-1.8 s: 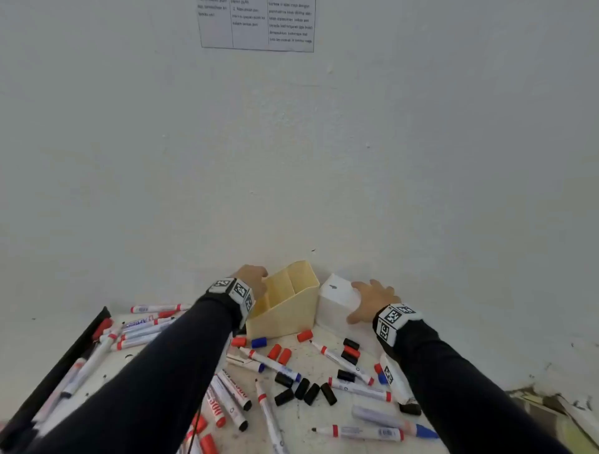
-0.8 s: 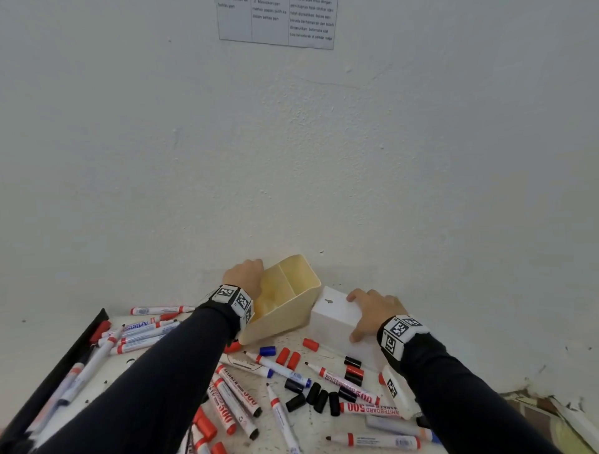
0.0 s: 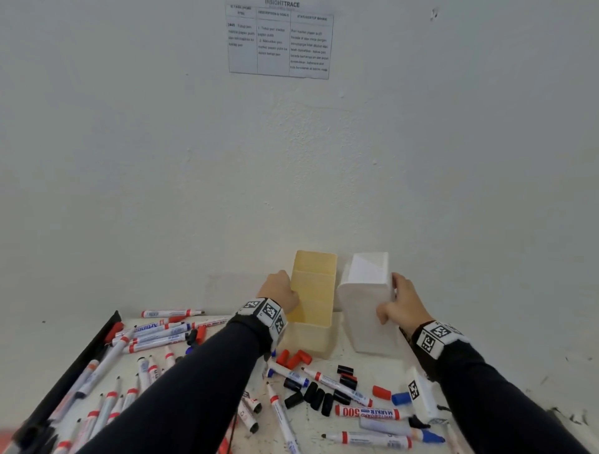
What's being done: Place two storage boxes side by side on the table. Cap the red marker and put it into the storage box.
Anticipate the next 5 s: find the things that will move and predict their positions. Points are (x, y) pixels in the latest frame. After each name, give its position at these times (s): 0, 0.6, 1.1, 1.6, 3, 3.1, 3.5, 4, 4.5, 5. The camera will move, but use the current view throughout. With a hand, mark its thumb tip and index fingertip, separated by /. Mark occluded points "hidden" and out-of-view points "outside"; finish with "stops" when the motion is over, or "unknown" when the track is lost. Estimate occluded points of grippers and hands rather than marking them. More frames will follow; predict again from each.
yellow storage box: (312, 301) (330, 309) (335, 312) stops
white storage box: (369, 301) (385, 305) (387, 298) (381, 284) stops
red whiteboard marker: (337, 387) (337, 387) (337, 387) (337, 387) (337, 387) (337, 387) (347, 391) (315, 334) (296, 360) (287, 352)
red marker cap: (382, 392) (382, 392) (382, 392) (382, 392) (378, 388) (379, 380) (378, 368) (371, 340) (323, 350) (300, 343)
left hand: (290, 289)/(285, 285) (310, 300)/(306, 297) (312, 306)/(310, 294) (315, 305)/(311, 294) (306, 372)/(309, 363) (306, 369)/(309, 363) (321, 373)/(320, 367) (313, 306)/(323, 301) (309, 357)/(314, 348) (291, 342)/(295, 366)
right hand: (378, 319)/(379, 282) (412, 277)/(422, 273) (384, 284)/(413, 267) (366, 294)/(406, 267) (385, 393)/(379, 384) (383, 384)/(381, 377) (378, 374)/(371, 364) (362, 341)/(369, 335) (318, 351)/(324, 342) (301, 316)/(305, 348)

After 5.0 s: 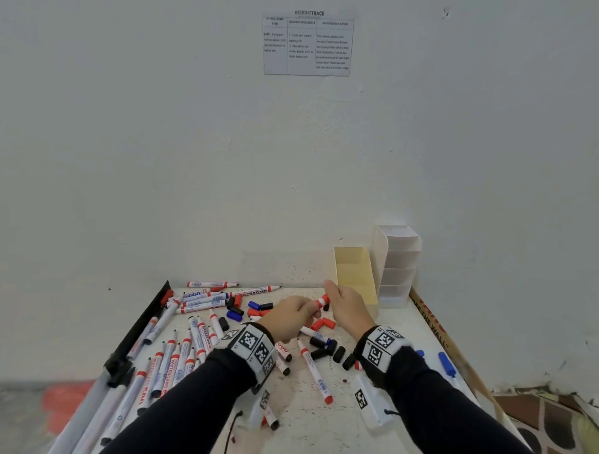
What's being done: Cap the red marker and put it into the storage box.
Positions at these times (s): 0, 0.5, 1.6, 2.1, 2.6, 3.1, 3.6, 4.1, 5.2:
red whiteboard marker: (314, 307) (349, 264) (346, 282) stops
red marker cap: (325, 300) (368, 251) (341, 275) stops
blue whiteboard marker with red band: hidden (314, 333) (312, 316) (286, 281) (248, 261) (240, 309) (260, 328) (280, 332) (353, 291)
blue marker cap: hidden hidden hidden (295, 314) (295, 314) (293, 301) (281, 317) (291, 320) (352, 286)
left hand: (318, 298)/(321, 317) (306, 306)/(308, 305) (301, 312)/(308, 305) (279, 288)/(281, 274) (249, 256)/(249, 249) (248, 308)/(247, 300) (263, 323)/(265, 317) (284, 322)/(289, 336) (289, 323)/(284, 322)
right hand: (325, 279)/(329, 303) (360, 248)/(357, 250) (358, 285)/(360, 281) (359, 303)/(356, 304) (303, 310)/(289, 302) (295, 304)/(288, 298) (285, 318)/(276, 315) (289, 298)/(299, 321) (347, 289)/(344, 288)

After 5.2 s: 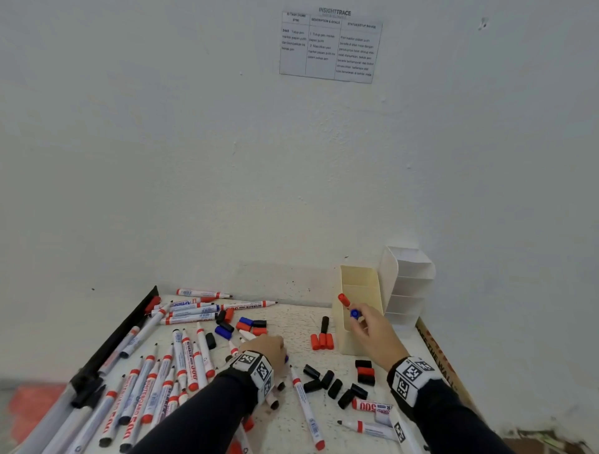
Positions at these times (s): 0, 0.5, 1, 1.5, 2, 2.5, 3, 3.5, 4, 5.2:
blue whiteboard marker with red band: (357, 319) (345, 324) stops
blue marker cap: (356, 314) (342, 320) stops
slim blue marker: (257, 342) (253, 314) (180, 318) (183, 331) (217, 338) (256, 355) (285, 377) (315, 378) (370, 315) (352, 328)
blue marker cap: (223, 331) (223, 331) (223, 331) (224, 322) (250, 319) (288, 336) (307, 369) (331, 367) (382, 291) (350, 322)
red whiteboard marker: (307, 407) (307, 407) (307, 407) (307, 407) (307, 407) (307, 407) (307, 407) (307, 407) (312, 418) (254, 339)
left hand: (282, 348)/(277, 345) (252, 334)/(253, 327) (166, 339)/(169, 326) (163, 347)/(170, 336) (187, 350)/(204, 337) (226, 362)/(243, 355) (278, 381)/(279, 372) (309, 373)/(314, 396) (315, 384)/(316, 381) (254, 363)/(255, 340)
right hand: (350, 317)/(346, 314) (334, 314)/(337, 305) (227, 337)/(221, 326) (224, 329)/(224, 330) (249, 321)/(244, 318) (291, 336)/(284, 328) (309, 350)/(310, 376) (334, 340)/(335, 369) (373, 294)/(373, 291) (302, 345)/(292, 343)

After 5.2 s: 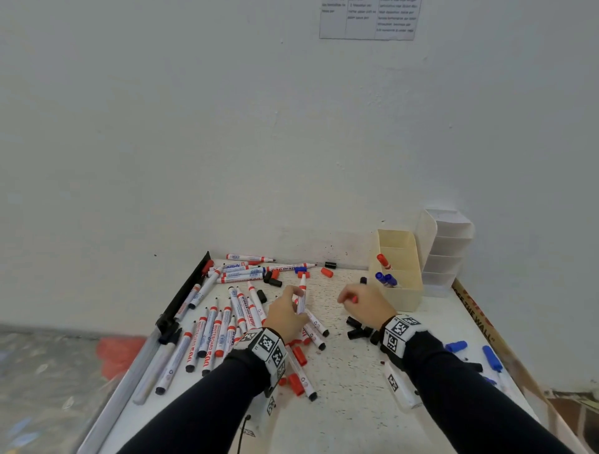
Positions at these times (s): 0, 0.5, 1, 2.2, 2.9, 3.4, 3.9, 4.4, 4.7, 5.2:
red whiteboard marker: (301, 294) (285, 296) (294, 306) (307, 305) (385, 266) (408, 255) (396, 261) (388, 261) stops
red marker cap: hidden (356, 294) (320, 294) (330, 288) (405, 249) (419, 242) (395, 255) (383, 253) stops
red whiteboard marker: hidden hidden hidden (260, 376) (276, 356) (275, 316) (270, 314) (275, 322) (278, 319) (293, 333)
red marker cap: (296, 384) (296, 384) (296, 384) (296, 384) (296, 384) (296, 384) (296, 384) (300, 384) (308, 343) (324, 323)
left hand: (305, 311)/(304, 292) (277, 302)/(281, 291) (287, 309)/(291, 295) (259, 321)/(250, 324) (269, 347)/(276, 339) (281, 308)/(280, 302) (274, 299)/(270, 301) (279, 311)/(274, 314) (276, 318)/(273, 317) (286, 327)/(290, 325)
right hand: (346, 297)/(336, 296) (344, 303)/(345, 297) (320, 298)/(316, 291) (326, 275)/(328, 292) (398, 250)/(396, 246) (419, 243)/(416, 233) (392, 258)/(391, 251) (303, 394)/(291, 380) (302, 346)/(301, 338) (320, 324)/(316, 316)

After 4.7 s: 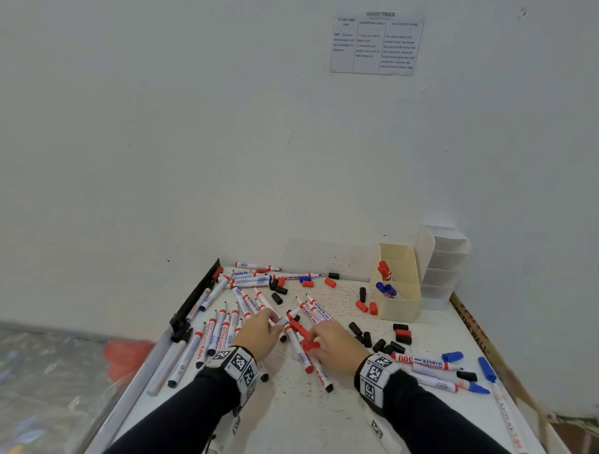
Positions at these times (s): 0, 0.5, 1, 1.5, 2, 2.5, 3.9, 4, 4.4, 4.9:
red whiteboard marker: (284, 321) (298, 335) (312, 341) (325, 333) (346, 296) (397, 267) (392, 274) stops
red marker cap: (311, 345) (326, 328) (331, 333) (337, 325) (360, 272) (402, 257) (389, 269) stops
red whiteboard marker: (299, 349) (299, 349) (299, 349) (299, 349) (299, 349) (303, 356) (319, 334) (318, 334) (320, 334) (326, 334)
red marker cap: hidden hidden hidden hidden hidden (317, 352) (342, 316) (345, 315) (348, 316) (343, 326)
left hand: (282, 321)/(279, 320) (291, 330)/(295, 329) (317, 336)/(312, 336) (326, 326)/(326, 347) (315, 308)/(310, 317) (304, 337)/(289, 344) (307, 337)/(309, 333) (306, 336)/(309, 333) (302, 333)/(308, 332) (324, 333)/(323, 336)
right hand: (305, 347)/(304, 340) (323, 328)/(319, 320) (327, 312)/(332, 340) (337, 304)/(343, 330) (354, 267)/(349, 273) (397, 259)/(396, 252) (343, 319)/(337, 312) (348, 316)/(340, 309) (350, 316)/(343, 309) (343, 312)/(342, 327)

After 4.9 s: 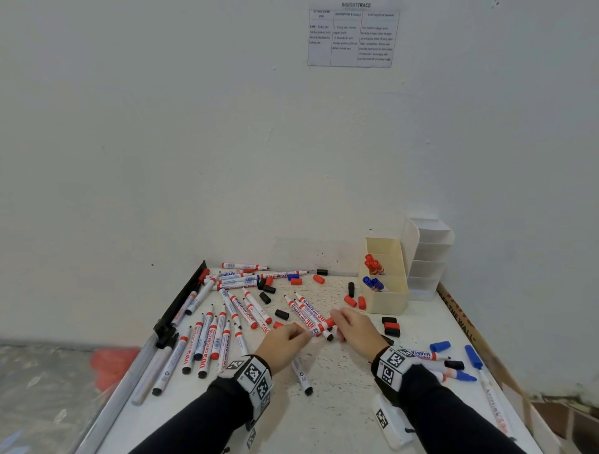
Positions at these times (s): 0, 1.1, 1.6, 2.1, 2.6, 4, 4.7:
red whiteboard marker: (314, 331) (370, 259) (388, 257) (384, 269) stops
red marker cap: (331, 322) (387, 244) (395, 244) (383, 261) stops
black whiteboard marker: (301, 374) (299, 375) (306, 314) (325, 323) (333, 330) (335, 336) (339, 343)
left hand: (311, 330)/(311, 334) (306, 356)/(287, 340) (308, 328)/(300, 319) (322, 331)/(319, 323) (324, 334)/(325, 328) (322, 336)/(325, 332) (342, 345)/(339, 338)
right hand: (330, 309)/(330, 324) (388, 239)/(384, 235) (395, 245)/(390, 241) (356, 297)/(355, 298) (370, 325)/(375, 326) (369, 330)/(366, 321) (361, 315)/(367, 341)

